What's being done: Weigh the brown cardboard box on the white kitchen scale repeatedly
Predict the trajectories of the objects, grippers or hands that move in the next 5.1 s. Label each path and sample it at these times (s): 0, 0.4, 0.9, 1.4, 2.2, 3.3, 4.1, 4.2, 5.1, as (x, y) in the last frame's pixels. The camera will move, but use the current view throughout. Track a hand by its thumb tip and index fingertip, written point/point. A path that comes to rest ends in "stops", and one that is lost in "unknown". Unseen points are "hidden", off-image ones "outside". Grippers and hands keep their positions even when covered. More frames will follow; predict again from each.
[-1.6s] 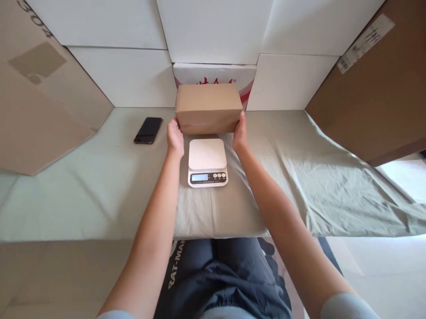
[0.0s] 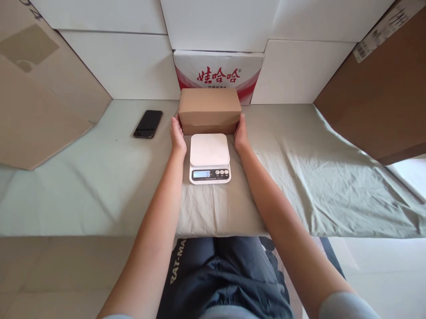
small brown cardboard box: (210, 111) (210, 110) (211, 101) (210, 125) (211, 132) stops
left hand: (169, 115)/(183, 112) (178, 116)/(185, 117) (176, 120)/(183, 111) (168, 151)/(178, 138) (170, 157)/(178, 142) (170, 156)/(177, 139) (154, 149)/(167, 134) stops
right hand: (243, 113)/(233, 109) (242, 113)/(233, 109) (251, 104)/(239, 95) (249, 141)/(246, 121) (251, 146)/(247, 125) (249, 148)/(246, 129) (263, 142)/(260, 127) (262, 142)/(259, 128) (262, 140)/(255, 129)

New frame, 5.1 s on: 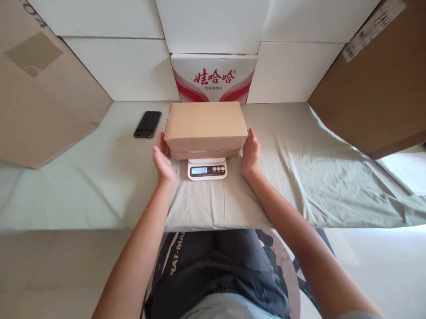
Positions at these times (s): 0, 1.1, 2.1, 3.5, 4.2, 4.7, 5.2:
small brown cardboard box: (206, 130) (206, 130) (207, 131) (206, 131) (207, 130) (206, 100) (205, 109)
left hand: (151, 146)/(164, 133) (152, 148)/(170, 133) (157, 149)/(175, 135) (157, 147)/(175, 137) (158, 148)/(179, 137) (153, 105)/(179, 103) (165, 113)/(183, 111)

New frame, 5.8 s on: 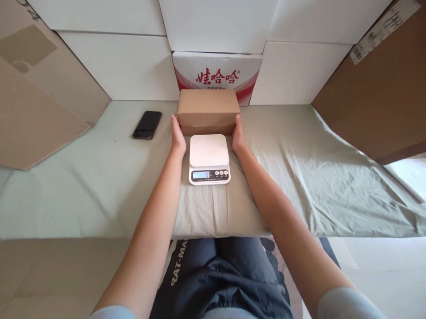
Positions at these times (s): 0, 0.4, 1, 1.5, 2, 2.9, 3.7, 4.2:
small brown cardboard box: (208, 112) (209, 111) (209, 112) (208, 107) (214, 117) (213, 130) stops
left hand: (170, 113)/(187, 112) (162, 114)/(180, 111) (167, 115)/(188, 115) (163, 110)/(186, 111) (158, 143)/(179, 132) (161, 150)/(180, 141) (162, 152)/(180, 141) (162, 151)/(177, 139)
right hand: (239, 115)/(234, 107) (244, 117)/(242, 112) unknown

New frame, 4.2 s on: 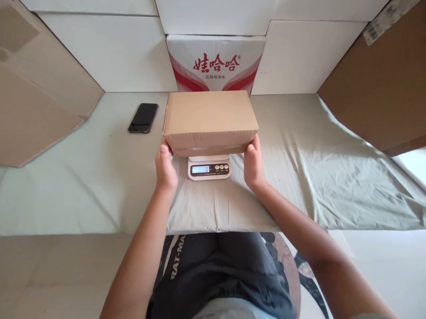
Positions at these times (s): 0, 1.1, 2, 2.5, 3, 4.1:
left hand: (158, 145)/(175, 132) (144, 141)/(156, 127) (145, 141)/(160, 126) (148, 141)/(164, 126) (147, 142)/(167, 126) (157, 144)/(178, 133)
right hand: (249, 145)/(245, 125) (262, 135)/(255, 128) (261, 135)/(253, 127) (260, 135)/(251, 128) (261, 134)/(250, 125) (263, 133)/(240, 124)

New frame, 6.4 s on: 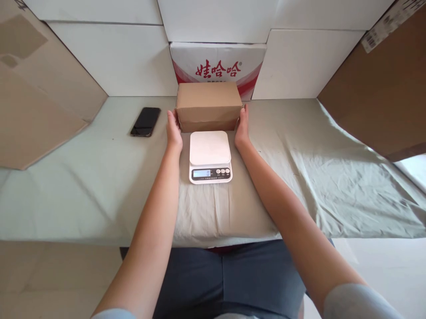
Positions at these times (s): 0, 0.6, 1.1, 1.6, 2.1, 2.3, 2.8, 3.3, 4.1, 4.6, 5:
small brown cardboard box: (208, 106) (209, 106) (208, 106) (204, 97) (213, 126) stops
left hand: (166, 110)/(180, 106) (164, 109)/(180, 107) (169, 107)/(185, 111) (157, 102)/(176, 103) (158, 156)/(178, 142) (161, 155)/(178, 139) (160, 154)/(178, 136) (161, 153)/(180, 138) (128, 156)/(145, 131) (144, 152)/(160, 132) (144, 155)/(167, 132)
right hand: (245, 108)/(246, 104) (242, 109)/(238, 102) (239, 108)/(233, 105) (239, 102)/(235, 92) (253, 153)/(252, 125) (251, 151)/(250, 125) (250, 152)/(246, 128) (249, 152)/(246, 128) (292, 140)/(289, 119) (272, 140)/(269, 124) (272, 139)/(268, 125)

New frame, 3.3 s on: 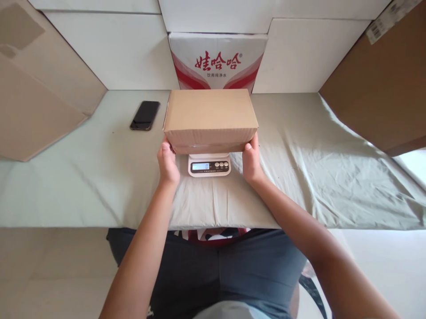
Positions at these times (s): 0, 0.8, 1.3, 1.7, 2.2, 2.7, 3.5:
left hand: (160, 144)/(179, 130) (128, 147)/(144, 123) (143, 143)/(159, 124) (143, 146)/(166, 125) (149, 142)/(169, 127) (147, 144)/(169, 125) (153, 142)/(163, 119)
right hand: (248, 144)/(245, 121) (290, 132)/(288, 112) (271, 132)/(268, 117) (271, 132)/(267, 118) (270, 131)/(264, 119) (270, 131)/(263, 119) (260, 135)/(252, 118)

